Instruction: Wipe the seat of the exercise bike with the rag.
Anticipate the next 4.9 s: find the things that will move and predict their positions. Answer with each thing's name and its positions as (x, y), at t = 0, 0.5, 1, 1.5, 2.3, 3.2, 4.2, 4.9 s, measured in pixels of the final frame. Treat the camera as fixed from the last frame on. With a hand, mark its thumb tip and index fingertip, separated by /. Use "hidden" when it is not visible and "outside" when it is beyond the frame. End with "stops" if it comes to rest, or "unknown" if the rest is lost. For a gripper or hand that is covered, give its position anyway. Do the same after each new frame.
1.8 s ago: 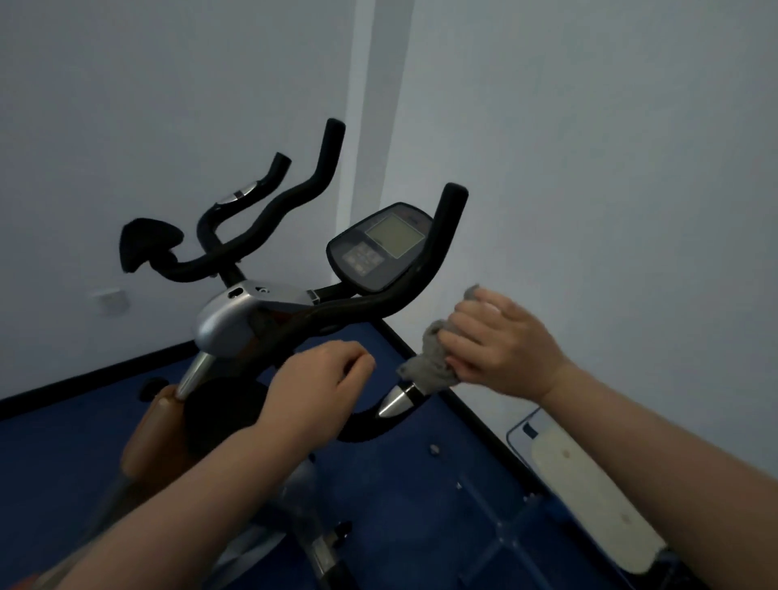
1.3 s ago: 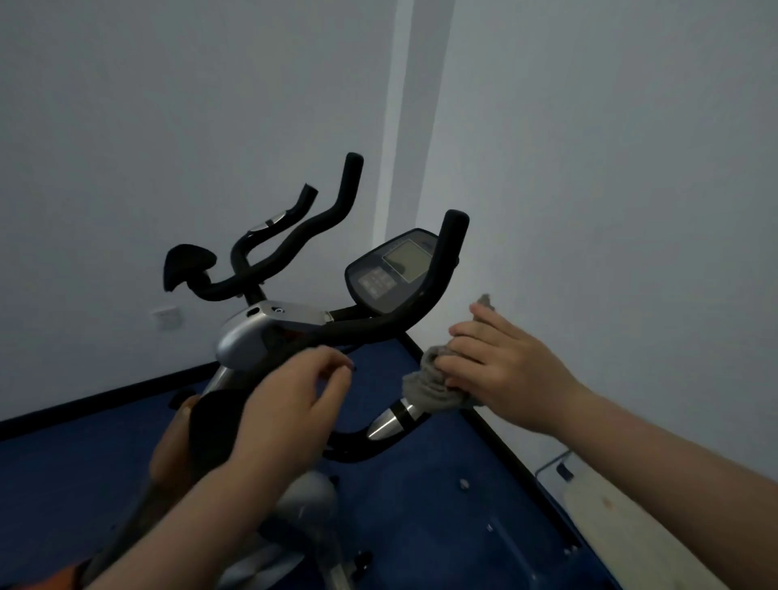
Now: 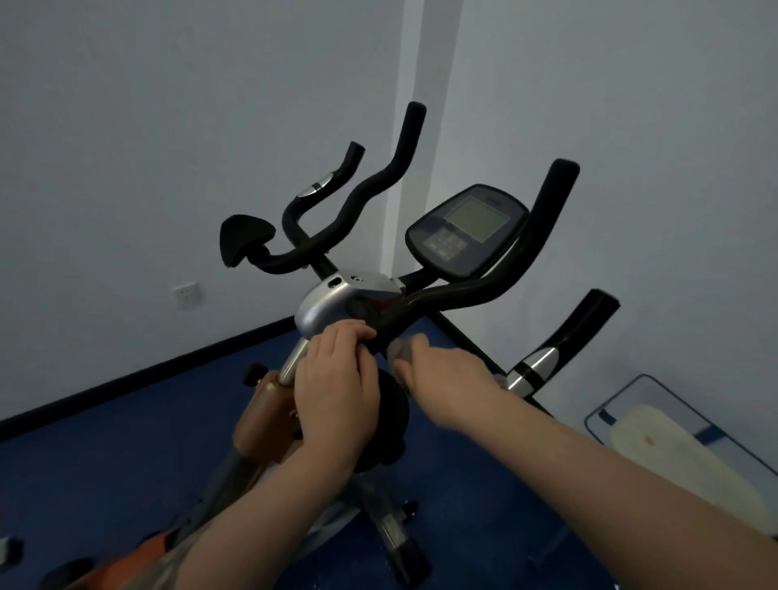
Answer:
gray rag: (404, 352) (427, 377) (480, 389) (514, 358) (558, 332) (508, 383) (442, 397) (425, 386)
left hand: (359, 352)/(369, 338) (382, 359)/(389, 345) (415, 358)/(425, 356) (441, 351)/(452, 348) (471, 340)/(469, 350) (454, 333)/(454, 344) (383, 346)/(390, 349) (374, 369)/(384, 367)
right hand: (398, 364)/(408, 351) (425, 407)/(423, 368) (467, 395)/(475, 381) (522, 354)/(576, 331) (548, 329)/(597, 297) (516, 346)/(530, 358) (426, 396)/(432, 351) (413, 393)/(435, 381)

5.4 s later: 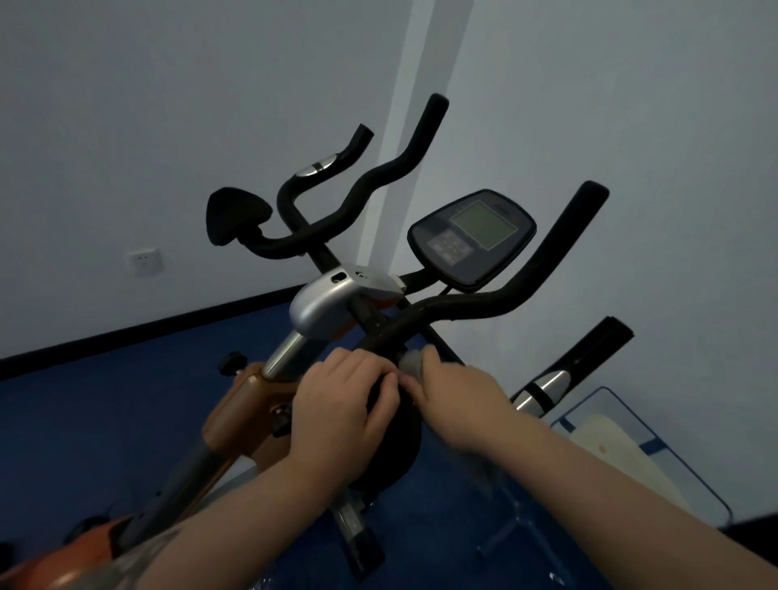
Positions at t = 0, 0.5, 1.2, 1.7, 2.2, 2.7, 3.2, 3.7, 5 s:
gray rag: (413, 367) (419, 376) (414, 371) (412, 376) (486, 412) (535, 385) (548, 362) (512, 392) (481, 424)
left hand: (391, 372)/(393, 379) (386, 374)/(391, 377) (383, 378)/(391, 382) (383, 380)/(392, 380) (467, 352)/(473, 356) (472, 358)/(468, 375) (472, 356)/(463, 378) (468, 352)/(462, 374) (355, 355)/(341, 345)
right hand: (398, 373)/(419, 368) (406, 384)/(427, 372) (405, 368)/(418, 361) (412, 400)/(414, 350) (488, 413)/(491, 402) (534, 382)/(595, 362) (581, 340)/(610, 345) (524, 377)/(515, 363) (442, 413)/(420, 392)

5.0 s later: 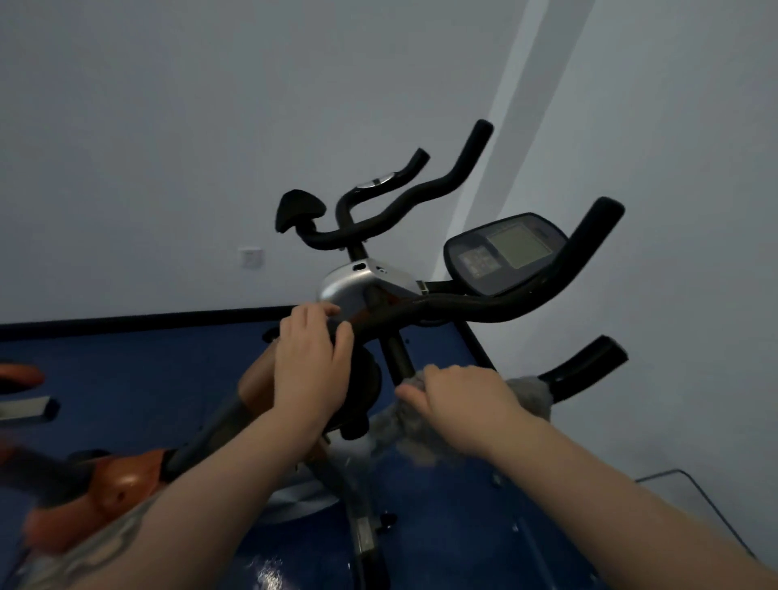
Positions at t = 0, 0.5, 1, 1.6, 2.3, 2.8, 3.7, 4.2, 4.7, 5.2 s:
gray rag: (450, 417) (465, 404) (460, 398) (445, 428) (470, 417) (531, 386) (531, 395) (454, 405) (397, 339) (495, 286)
left hand: (342, 323)/(338, 315) (357, 333)/(366, 325) (361, 330)/(371, 327) (383, 347)/(385, 343) (444, 351)/(435, 360) (444, 351)/(433, 363) (401, 314)/(403, 336) (350, 318)/(355, 330) (343, 314)/(349, 321) (344, 316)/(350, 324)
right hand: (411, 394)/(401, 376) (387, 370)/(409, 345) (386, 365)/(408, 344) (444, 410)/(456, 390) (484, 389)/(486, 389) (519, 369)/(528, 379) (470, 428)/(491, 388) (390, 379)/(408, 372) (375, 333)/(396, 344) (497, 250)/(518, 233)

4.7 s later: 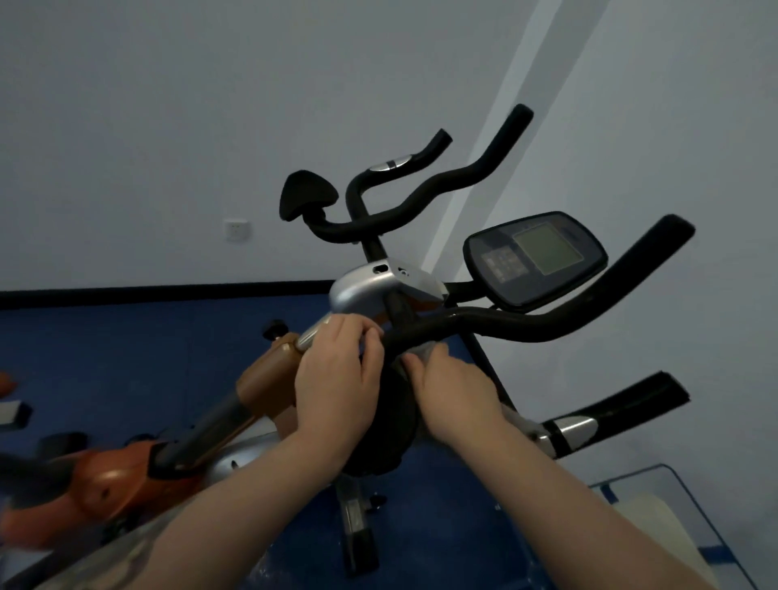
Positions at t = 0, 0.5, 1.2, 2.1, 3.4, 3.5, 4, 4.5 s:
gray rag: (425, 355) (550, 311) (447, 316) (442, 324) (433, 336) (434, 320) (376, 317) (390, 343)
left hand: (374, 333)/(379, 340) (374, 335)/(380, 343) (378, 340)/(385, 348) (378, 338)/(385, 347) (348, 327)/(368, 341) (344, 331)/(367, 342) (337, 331)/(354, 325) (338, 335)/(357, 328)
right hand: (403, 349)/(422, 358) (553, 270)/(583, 255) (437, 326)/(431, 315) (437, 310)/(445, 291) (425, 317)/(415, 300) (434, 305)/(427, 289) (368, 339)/(352, 340) (422, 377)/(397, 370)

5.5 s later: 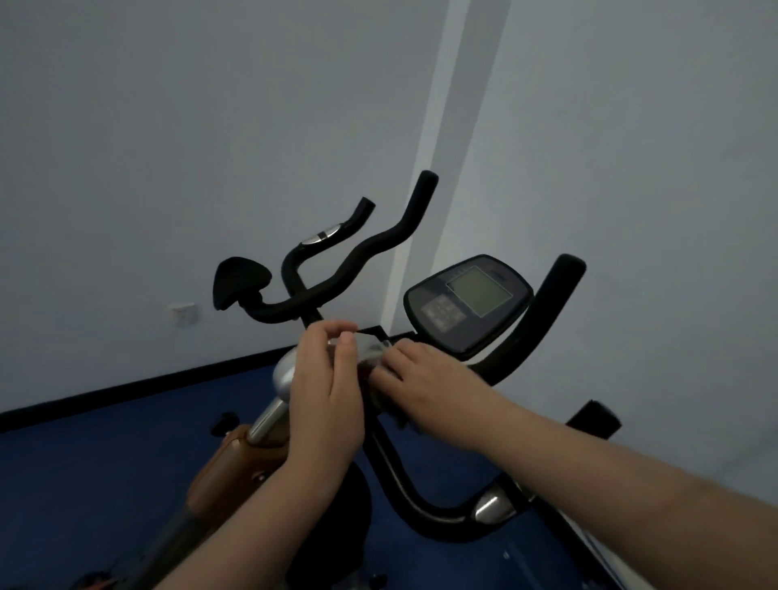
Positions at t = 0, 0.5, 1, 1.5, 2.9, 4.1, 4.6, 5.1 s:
gray rag: (379, 365) (402, 406) (413, 383) (443, 372) (543, 298) (604, 281) (538, 298) (517, 322)
left hand: (345, 331)/(359, 328) (338, 351)/(353, 350) (352, 358)/(369, 357) (364, 356)/(380, 352) (427, 337)/(445, 361) stops
right hand: (400, 401)/(381, 379) (408, 397)/(381, 372) (430, 352)/(413, 338) (435, 351)/(423, 341) (546, 312)/(539, 285) (608, 296)/(633, 246) (542, 320)/(533, 277) (490, 325)/(493, 320)

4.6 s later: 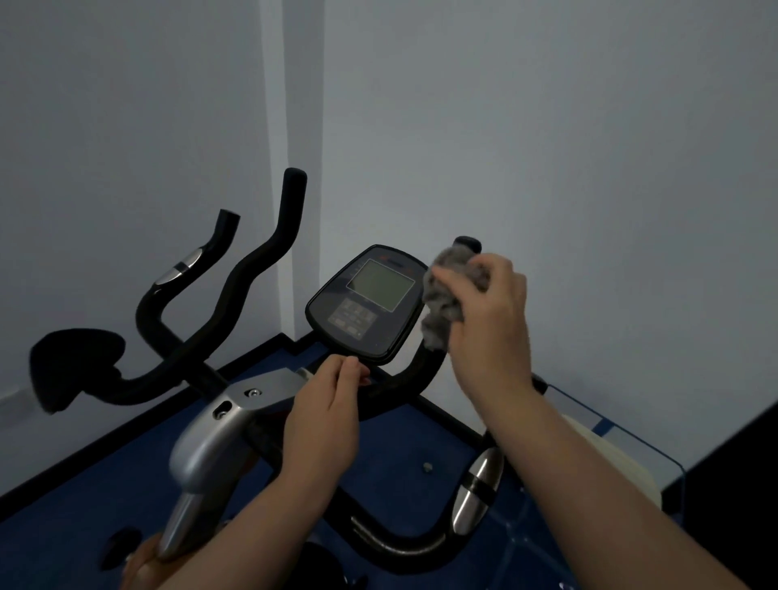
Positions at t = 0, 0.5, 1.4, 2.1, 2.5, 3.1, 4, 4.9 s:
gray rag: (447, 288) (435, 318) (427, 362) (493, 258) (448, 344) (416, 341) (321, 403) (272, 440)
left hand: (347, 357)/(370, 378) (349, 360)/(372, 381) (348, 361)/(371, 377) (345, 360)/(369, 374) (346, 353)/(367, 374) (321, 369)/(336, 384) (221, 498)/(249, 489) (228, 495)/(248, 492)
right hand: (457, 309)/(437, 268) (410, 328)/(411, 321) (409, 371)/(418, 352) (491, 263)/(506, 240) (459, 331)/(469, 320) (406, 339)/(404, 317) (311, 403)/(294, 376) (270, 456)/(248, 449)

